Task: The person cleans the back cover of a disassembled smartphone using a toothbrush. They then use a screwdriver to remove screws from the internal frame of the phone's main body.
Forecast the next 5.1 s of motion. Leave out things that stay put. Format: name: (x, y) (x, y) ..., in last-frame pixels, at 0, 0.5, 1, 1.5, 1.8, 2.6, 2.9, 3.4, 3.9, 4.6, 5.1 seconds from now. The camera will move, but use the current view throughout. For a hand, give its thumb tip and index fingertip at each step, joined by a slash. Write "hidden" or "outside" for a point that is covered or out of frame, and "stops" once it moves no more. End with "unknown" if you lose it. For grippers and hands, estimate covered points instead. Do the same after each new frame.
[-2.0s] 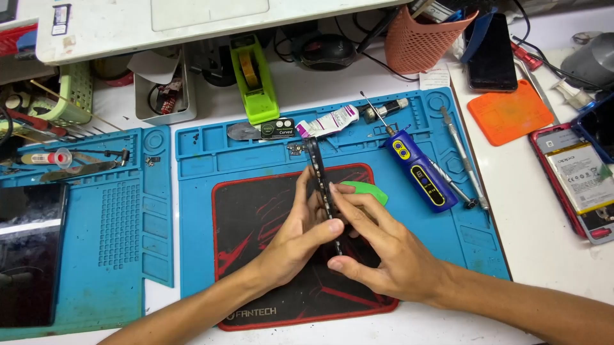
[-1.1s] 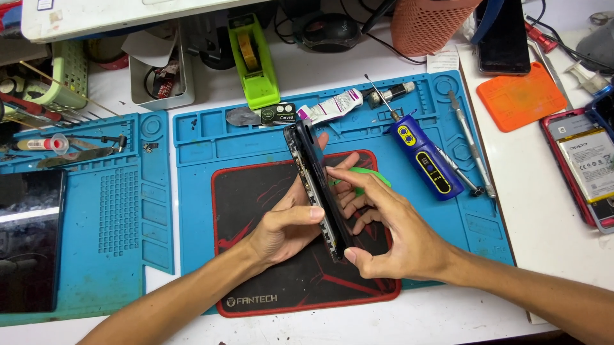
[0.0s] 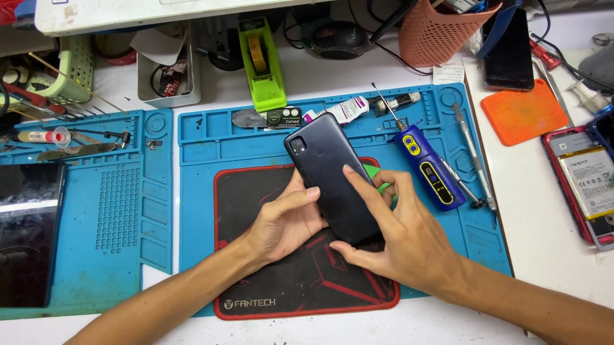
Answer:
dark phone back cover: (336, 179) (306, 198) (322, 228) (324, 229) (322, 225) (322, 226) (322, 226) (310, 213) (313, 209) (315, 211) (310, 214)
phone main body with battery: (332, 192) (342, 192) (359, 220) (359, 221) (359, 221) (361, 221) (361, 222) (364, 214) (368, 211) (376, 225) (370, 230)
left hand: (319, 191)/(333, 150) (320, 210)/(346, 180) (325, 217)/(358, 199) (330, 219)/(361, 200) (328, 212)/(362, 199) (329, 212)/(361, 201) (328, 213)/(360, 204) (294, 184)/(340, 186) (296, 192)/(333, 194) (295, 158)/(329, 136) (286, 147)/(329, 140)
right hand: (334, 247)/(349, 170) (329, 301)/(320, 233) (360, 200)/(348, 188) (353, 202)/(345, 187) (349, 202)/(343, 188) (356, 191)/(356, 185) (349, 196)/(357, 188) (368, 179)/(373, 156) (386, 162)/(377, 141) (381, 175)/(364, 162) (365, 186)/(357, 168)

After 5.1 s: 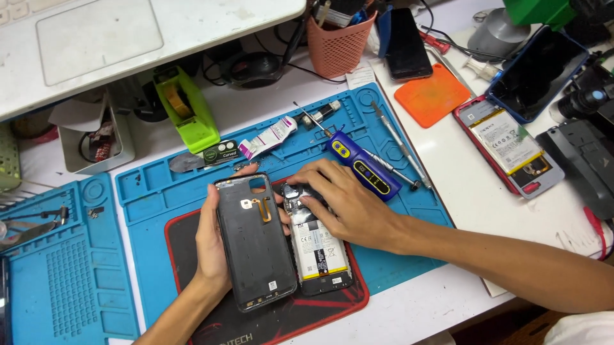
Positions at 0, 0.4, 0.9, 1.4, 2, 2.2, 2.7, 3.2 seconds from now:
phone main body with battery: (318, 240) (298, 242) (293, 250) (299, 258) (301, 289) stops
right hand: (302, 200)/(291, 184) (300, 205)/(287, 188) (299, 210)/(285, 193) (297, 213)/(283, 195) (367, 43)/(365, 24) (370, 31)/(367, 35) outside outside

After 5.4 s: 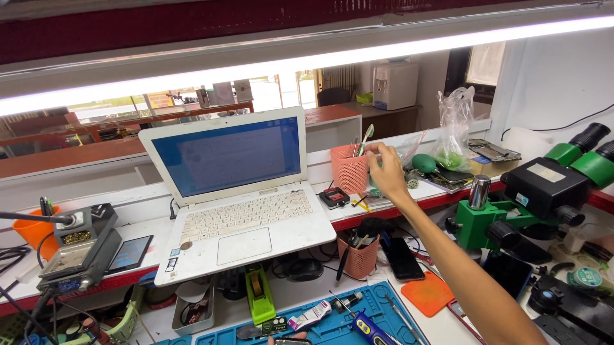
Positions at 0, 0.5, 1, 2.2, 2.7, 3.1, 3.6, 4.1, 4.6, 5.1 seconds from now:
green and white toothbrush: (366, 140) (365, 138) (374, 129) (358, 326) (364, 338) (366, 341) (364, 335) outside (373, 343) outside
right hand: (370, 154)/(364, 149) (356, 144)/(355, 140) (366, 135)/(365, 118) (352, 334)/(329, 340) outside outside outside/(335, 337) outside outside outside

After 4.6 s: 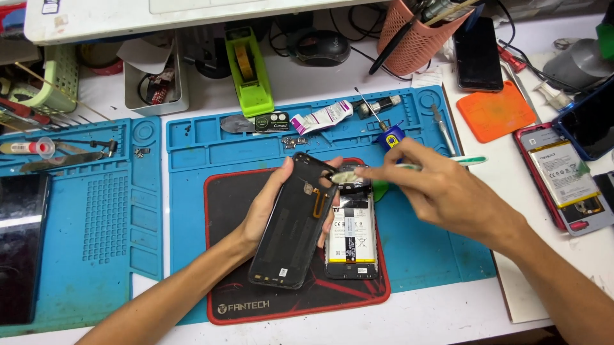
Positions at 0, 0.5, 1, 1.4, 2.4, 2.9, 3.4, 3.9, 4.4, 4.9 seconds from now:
dark phone back cover: (294, 221) (291, 215) (299, 206) (302, 210) (296, 214) (292, 199) (287, 193) (290, 156) (271, 140) (254, 133)
green and white toothbrush: (408, 169) (391, 177) (395, 167) (387, 168) (389, 178) (388, 170) (382, 181) (392, 166) (395, 162) (387, 174)
left hand: (292, 158)/(344, 159) (282, 154)/(341, 159) (281, 151)/(329, 146) (321, 191)/(332, 159) (311, 195)/(324, 147) (308, 179)/(314, 135) (301, 171)/(301, 123) (310, 172)/(321, 152) (291, 154)/(310, 147) (279, 142)/(280, 107)
right hand: (401, 182)/(363, 173) (382, 191)/(348, 182) (382, 176)/(358, 156) (385, 174)/(354, 158) (388, 186)/(354, 178) (384, 174)/(350, 171) (377, 184)/(338, 184) (385, 168)/(350, 161) (388, 164)/(360, 157) (375, 180)/(351, 164)

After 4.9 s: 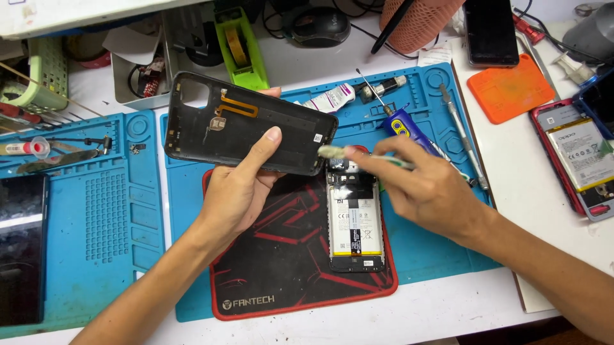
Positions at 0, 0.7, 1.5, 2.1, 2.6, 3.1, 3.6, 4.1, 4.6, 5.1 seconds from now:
dark phone back cover: (249, 125) (273, 147) (302, 196) (299, 167) (309, 120) (317, 133) (302, 113) (294, 111) (294, 110) (274, 99)
green and white toothbrush: (393, 163) (373, 182) (405, 139) (402, 133) (416, 92) (393, 140) (389, 138) (389, 151) (355, 188) (339, 190)
left hand: (276, 133)/(276, 95) (294, 152)/(308, 131) (306, 151)/(351, 171) (283, 135)/(333, 150) (281, 67)/(347, 110) (295, 99)/(344, 129) (278, 78)/(328, 97) (254, 79)/(321, 96) (246, 90)/(316, 84) (224, 91)/(317, 84)
right hand: (381, 169)/(354, 153) (369, 187)/(345, 167) (406, 154)/(385, 135) (400, 143)/(373, 136) (409, 100)/(378, 85) (384, 149)/(349, 150) (381, 148)/(346, 146) (381, 160)/(346, 161) (349, 196)/(315, 194) (335, 206)/(310, 183)

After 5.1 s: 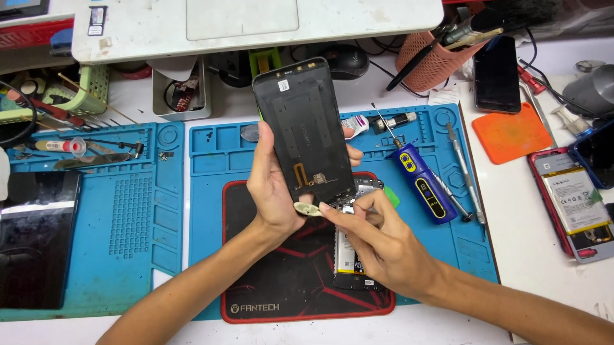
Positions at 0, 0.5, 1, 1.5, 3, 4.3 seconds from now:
dark phone back cover: (304, 134) (266, 124) (275, 138) (272, 137) (279, 146) (268, 211)
green and white toothbrush: (350, 216) (376, 190) (384, 181) (376, 185) (447, 154) (436, 133)
left hand: (263, 125)/(341, 124) (272, 116)/(298, 98) (303, 132)/(295, 97) (294, 131)/(285, 99) (308, 145)/(303, 109) (258, 209)/(266, 200)
right hand: (345, 229)/(325, 207) (368, 198)/(352, 176) (382, 187)/(367, 166) (371, 196)/(356, 172) (439, 152)/(434, 140) (430, 145)/(431, 125)

